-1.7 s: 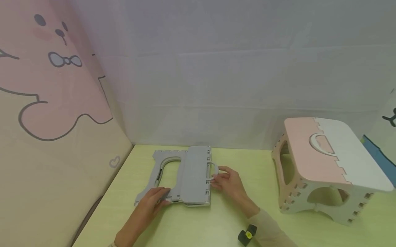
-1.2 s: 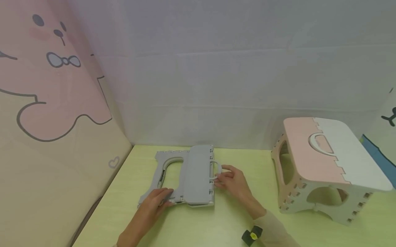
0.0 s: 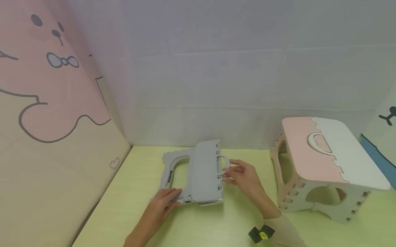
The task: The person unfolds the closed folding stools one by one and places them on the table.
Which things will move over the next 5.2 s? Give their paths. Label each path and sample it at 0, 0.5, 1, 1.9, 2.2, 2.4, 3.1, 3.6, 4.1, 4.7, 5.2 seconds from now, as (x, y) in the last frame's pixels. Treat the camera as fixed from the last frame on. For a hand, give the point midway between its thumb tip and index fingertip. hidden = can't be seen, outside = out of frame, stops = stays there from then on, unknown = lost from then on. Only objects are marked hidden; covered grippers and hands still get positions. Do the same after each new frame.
grey folding stool: (199, 173) (202, 171) (205, 169) (211, 167) (212, 166) (213, 166) (215, 164) (217, 163) stops
left hand: (179, 198) (183, 197) (186, 198) (193, 196) (195, 195) (196, 196) (200, 195) (203, 196) (205, 196) (209, 195) (211, 194)
right hand: (226, 165) (228, 161) (231, 158) (235, 154) (236, 152) (236, 152) (235, 153) (236, 152) (235, 152) (233, 152) (231, 151)

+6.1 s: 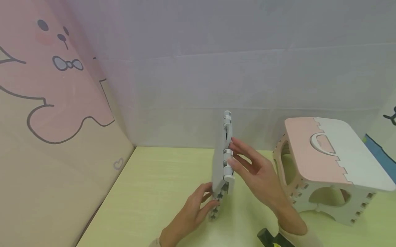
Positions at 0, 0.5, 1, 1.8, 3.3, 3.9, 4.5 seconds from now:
right hand: (230, 151) (227, 154) (226, 155) (225, 158) (231, 180) (228, 188) (224, 194)

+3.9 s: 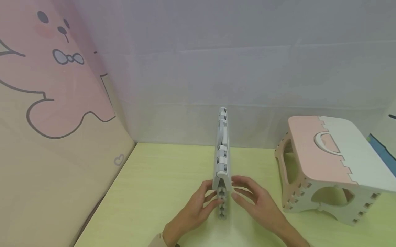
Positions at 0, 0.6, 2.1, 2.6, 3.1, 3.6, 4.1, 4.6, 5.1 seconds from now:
left hand: (220, 192) (220, 192) (220, 192) (217, 193) (215, 194) (213, 193) (211, 193) (210, 193) (208, 192)
right hand: (230, 186) (227, 192) (222, 195) (222, 196) (223, 196) (225, 196) (227, 196) (230, 196) (231, 196)

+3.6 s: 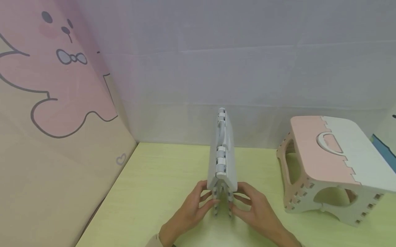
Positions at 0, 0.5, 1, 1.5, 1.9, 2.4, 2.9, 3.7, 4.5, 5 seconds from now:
left hand: (215, 193) (213, 192) (212, 192) (210, 191) (208, 192) (207, 191) (205, 191) (203, 191) stops
right hand: (227, 195) (229, 196) (232, 196) (234, 195) (234, 195) (236, 195) stops

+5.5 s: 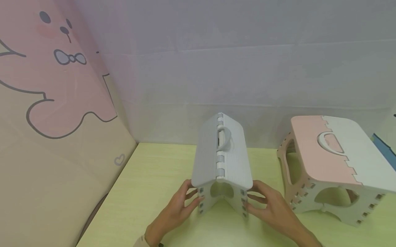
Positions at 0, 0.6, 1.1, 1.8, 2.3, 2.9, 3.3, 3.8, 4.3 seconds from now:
right hand: (242, 195) (242, 194) (243, 195) (242, 193) (243, 194) (250, 189) (255, 184) (259, 180) (260, 176)

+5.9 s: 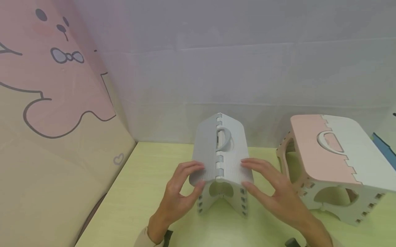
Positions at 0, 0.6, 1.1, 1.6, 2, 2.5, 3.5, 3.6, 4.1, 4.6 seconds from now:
right hand: (243, 175) (238, 181) (238, 182) (238, 181) (238, 181) (237, 181) (235, 182) (235, 182) (235, 180) (234, 178)

